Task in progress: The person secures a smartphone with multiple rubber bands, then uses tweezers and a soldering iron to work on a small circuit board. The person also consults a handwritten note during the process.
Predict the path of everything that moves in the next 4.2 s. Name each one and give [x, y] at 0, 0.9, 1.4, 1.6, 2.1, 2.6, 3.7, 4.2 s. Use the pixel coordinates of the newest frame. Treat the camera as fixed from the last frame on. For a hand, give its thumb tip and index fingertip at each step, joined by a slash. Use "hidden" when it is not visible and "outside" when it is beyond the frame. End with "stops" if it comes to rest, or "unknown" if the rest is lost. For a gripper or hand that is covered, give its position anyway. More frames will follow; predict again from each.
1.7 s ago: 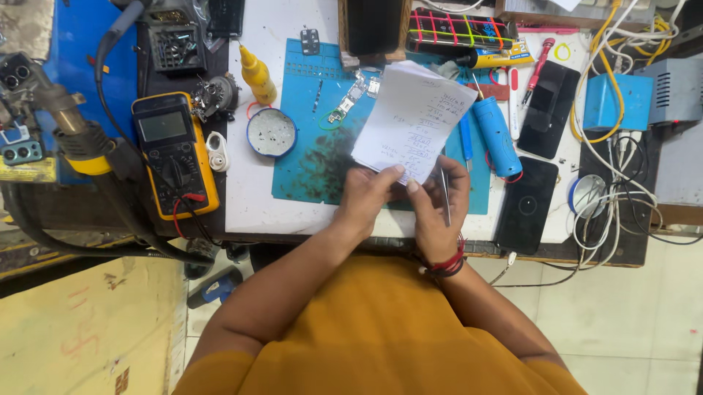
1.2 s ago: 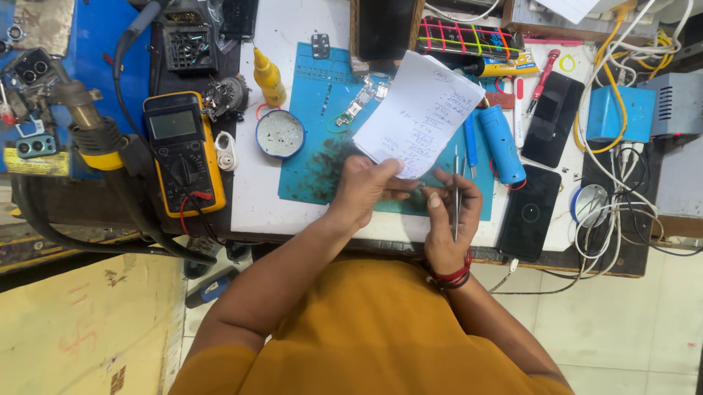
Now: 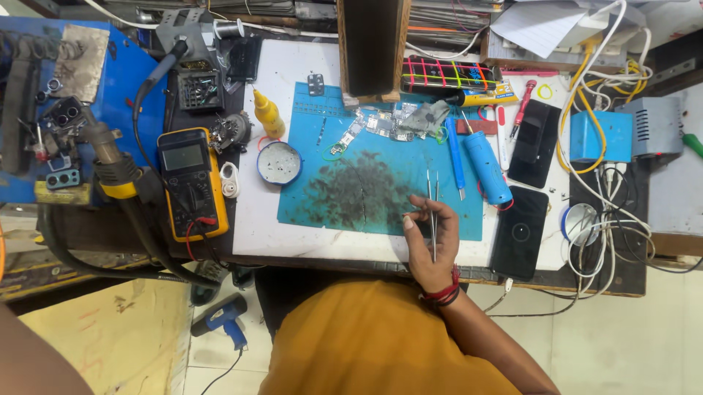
handwritten paper note: hidden hidden hidden hidden [318, 63] [329, 87] hidden hidden
small narrow circuit board: [349, 134] [349, 134] [349, 134] [351, 121] [378, 165] [373, 177] stops
left hand: outside [287, 71]/[283, 55] [350, 148]/[343, 120] [344, 138]/[344, 117] [371, 172]/[371, 161] [353, 167]/[312, 133] [230, 62]/outside [252, 97]/[196, 33]
right hand: [408, 222]/[426, 202] [411, 220]/[419, 202] [429, 222]/[429, 194] [426, 220]/[425, 195] [427, 220]/[429, 193] [419, 221]/[421, 195] [418, 223]/[422, 200] [430, 223]/[434, 194]

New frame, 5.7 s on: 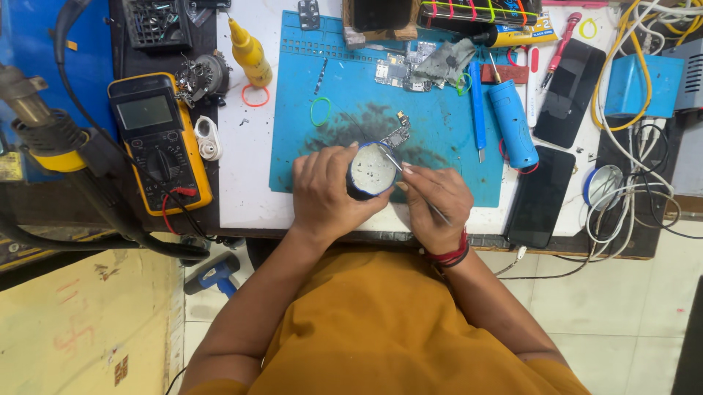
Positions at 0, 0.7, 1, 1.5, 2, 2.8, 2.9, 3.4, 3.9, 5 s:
metal tweezers: [415, 184] [453, 174] [437, 176] stops
round blue tin of white paste: [372, 171] [284, 120] stops
left hand: [385, 186]/[355, 145] [367, 163]/[349, 129] [383, 158]/[378, 143] stops
right hand: [403, 183]/[407, 173] [444, 176]/[445, 161] [430, 174]/[433, 162] [419, 176]/[421, 167] [422, 175]/[423, 167] [427, 175]/[428, 169] [426, 176]/[428, 170] [426, 177]/[427, 170] [428, 176]/[429, 170] [423, 174]/[425, 163]

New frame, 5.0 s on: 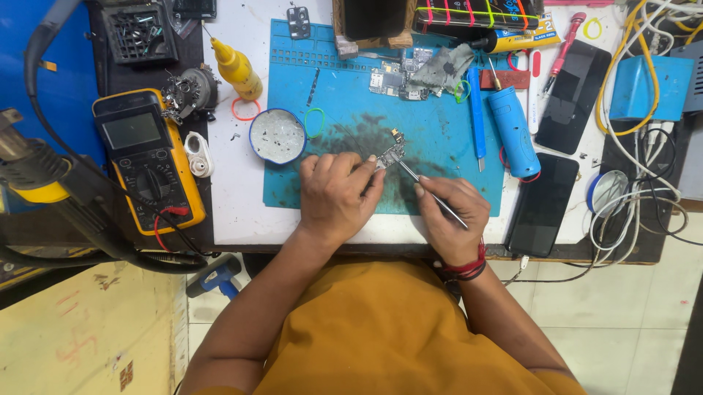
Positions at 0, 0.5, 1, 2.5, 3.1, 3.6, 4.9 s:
metal tweezers: [431, 193] [431, 194] [428, 195] [418, 227] [274, 221] [223, 369] [338, 170]
small narrow circuit board: [389, 155] [389, 156] [388, 156] [385, 170] [385, 170] [385, 170] [387, 158]
soldering iron: [60, 13] [60, 13] [60, 13] [60, 13] [60, 13] hidden [467, 226]
left hand: [381, 173]/[375, 161] [381, 173]/[375, 162] [380, 173]/[375, 161] [384, 201]/[402, 185] [314, 210]/[307, 201] [250, 348]/[235, 343] [369, 166]/[362, 160]
right hand: [421, 189]/[424, 179] [420, 190]/[422, 179] [418, 193]/[419, 182] [403, 216]/[410, 206] [321, 228]/[310, 205] [47, 36]/[31, 7] [450, 212]/[447, 201]

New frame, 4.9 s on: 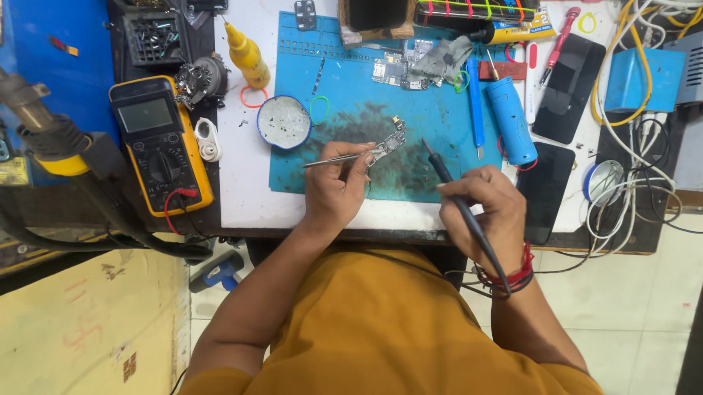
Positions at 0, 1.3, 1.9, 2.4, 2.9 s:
soldering iron: [464, 208] [433, 192] stops
right hand: [448, 198]/[445, 187] [411, 175]/[420, 172] stops

